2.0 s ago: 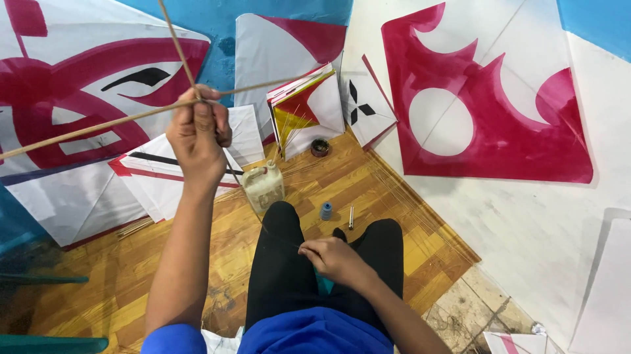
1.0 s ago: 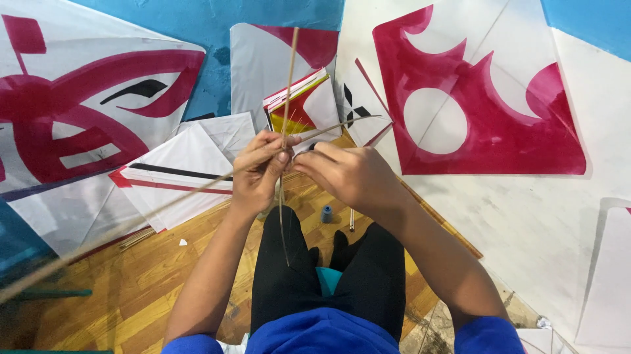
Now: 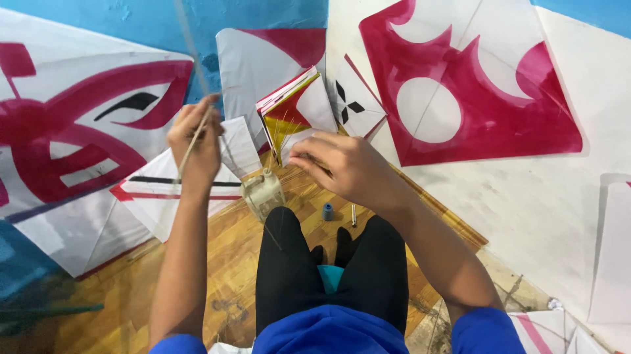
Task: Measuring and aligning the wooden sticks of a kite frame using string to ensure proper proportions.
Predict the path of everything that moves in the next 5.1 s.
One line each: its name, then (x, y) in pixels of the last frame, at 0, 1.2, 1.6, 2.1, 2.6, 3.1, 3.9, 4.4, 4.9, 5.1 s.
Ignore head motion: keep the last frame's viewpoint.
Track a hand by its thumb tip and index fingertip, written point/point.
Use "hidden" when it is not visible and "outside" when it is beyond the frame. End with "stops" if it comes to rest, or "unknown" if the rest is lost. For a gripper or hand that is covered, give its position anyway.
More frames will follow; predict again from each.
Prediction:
crossed bamboo stick kite frame: (209, 110) (180, 113) (192, 112) (197, 109) (207, 105) (183, 129) (163, 132) stops
left hand: (212, 110)/(221, 100) (184, 120)/(175, 102) (196, 117)/(186, 101) (204, 117)/(194, 100) (217, 133)/(187, 102) (312, 128)/(308, 110) (361, 129)/(363, 126) (355, 136)/(363, 132) (352, 139)/(360, 135) (351, 140)/(360, 135)
right hand: (293, 159)/(289, 155) (387, 128)/(415, 84) (408, 102)/(448, 60) (434, 95)/(429, 68) (419, 126)/(412, 121) (414, 129)/(403, 124) (409, 150)/(401, 143) (396, 150)/(392, 142) (391, 145)/(393, 146) (391, 141)/(388, 139)

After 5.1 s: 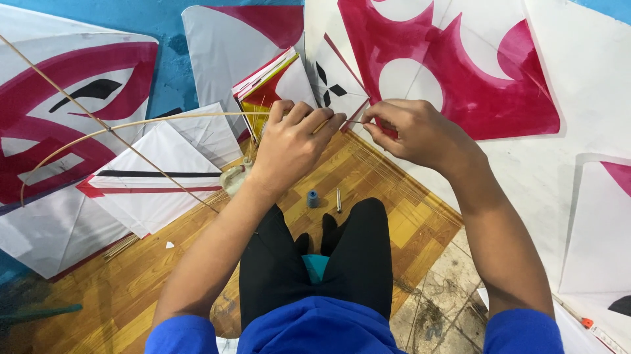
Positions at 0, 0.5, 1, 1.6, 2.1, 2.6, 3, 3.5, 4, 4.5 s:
crossed bamboo stick kite frame: (108, 129) (111, 126) (115, 125) (174, 94) (213, 76) (219, 61) (226, 32) (207, 46) (187, 90) (155, 122)
left hand: (329, 124)/(338, 118) (328, 124)/(338, 119) (333, 124)/(338, 121) (249, 230)/(254, 226) (259, 234)/(261, 230) (258, 228)/(257, 222) (258, 223)/(257, 217) (257, 226)/(255, 220) (255, 244)/(247, 247) (362, 132)/(372, 127)
right hand: (372, 124)/(369, 121) (366, 124)/(361, 121) (366, 125)/(362, 124) (390, 120)/(385, 117) (399, 119)/(395, 115) (418, 120)/(416, 115) (430, 114)/(428, 111) (415, 112)/(412, 105) (397, 133)/(393, 129) (389, 139)/(384, 132)

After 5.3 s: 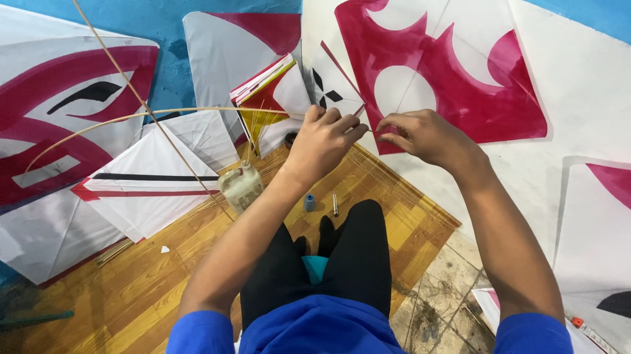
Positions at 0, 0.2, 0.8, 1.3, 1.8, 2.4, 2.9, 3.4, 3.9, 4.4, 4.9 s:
crossed bamboo stick kite frame: (150, 112) (150, 106) (151, 107) (148, 108) (142, 112) (144, 108) (148, 106) (147, 110) (157, 100) (176, 98) (198, 55)
left hand: (349, 125)/(359, 128) (351, 122)/(360, 125) (350, 125)/(358, 127) (348, 127)/(353, 128) (343, 125)/(349, 125) (343, 127)/(348, 128) (346, 129)/(347, 132) (345, 126)/(350, 128) (309, 212)/(310, 211) (257, 242)/(247, 234) (254, 231)/(255, 225)
right hand: (386, 139)/(383, 131) (386, 133)/(383, 127) (387, 132)/(390, 131) (385, 140)/(377, 136) (375, 141)/(374, 133) (371, 135)/(368, 131) (370, 135)/(368, 135) (370, 132)/(368, 130) (374, 130)/(372, 131) (381, 133)/(377, 132) (396, 120)/(394, 117)

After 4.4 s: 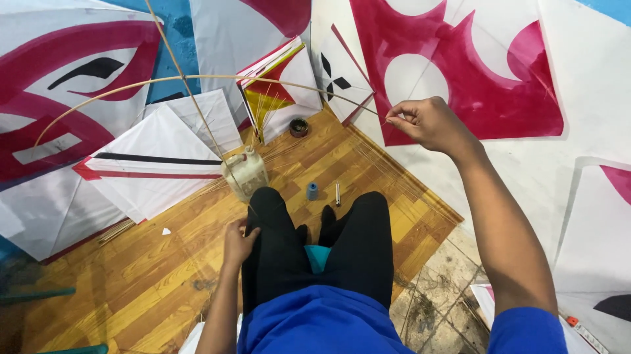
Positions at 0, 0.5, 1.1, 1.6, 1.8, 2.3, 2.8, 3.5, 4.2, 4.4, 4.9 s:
crossed bamboo stick kite frame: (182, 77) (205, 32) outside outside outside outside outside outside outside outside outside
left hand: (259, 229)/(249, 220) (256, 218)/(257, 213) (258, 202)/(259, 199) (258, 201)/(257, 198) (257, 200)/(258, 197) (256, 199)/(258, 195) (256, 199)/(258, 194) (256, 199)/(258, 194) (256, 198)/(257, 193) (256, 198)/(256, 193) (259, 202)/(258, 199)
right hand: (394, 124)/(391, 122) (411, 111)/(409, 107) (440, 76)/(437, 76) (439, 71)/(438, 71) (443, 67)/(440, 65) (453, 53)/(454, 47) (454, 50)/(456, 45) (451, 56)/(452, 49) (450, 56)/(452, 51) (452, 56)/(453, 50) (429, 80)/(428, 74)

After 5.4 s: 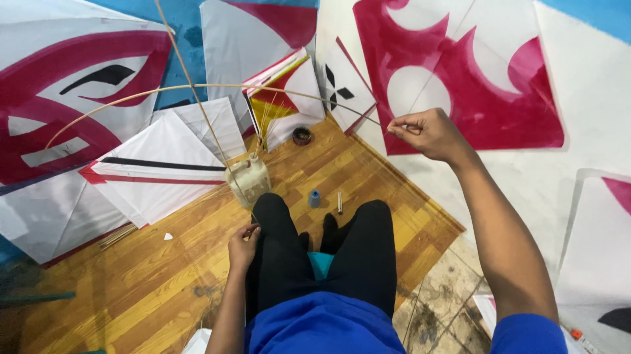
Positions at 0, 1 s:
crossed bamboo stick kite frame: (191, 86) (200, 71)
left hand: (259, 230)/(258, 226) (383, 134)/(386, 139)
right hand: (394, 133)/(389, 129) (400, 142)/(395, 143)

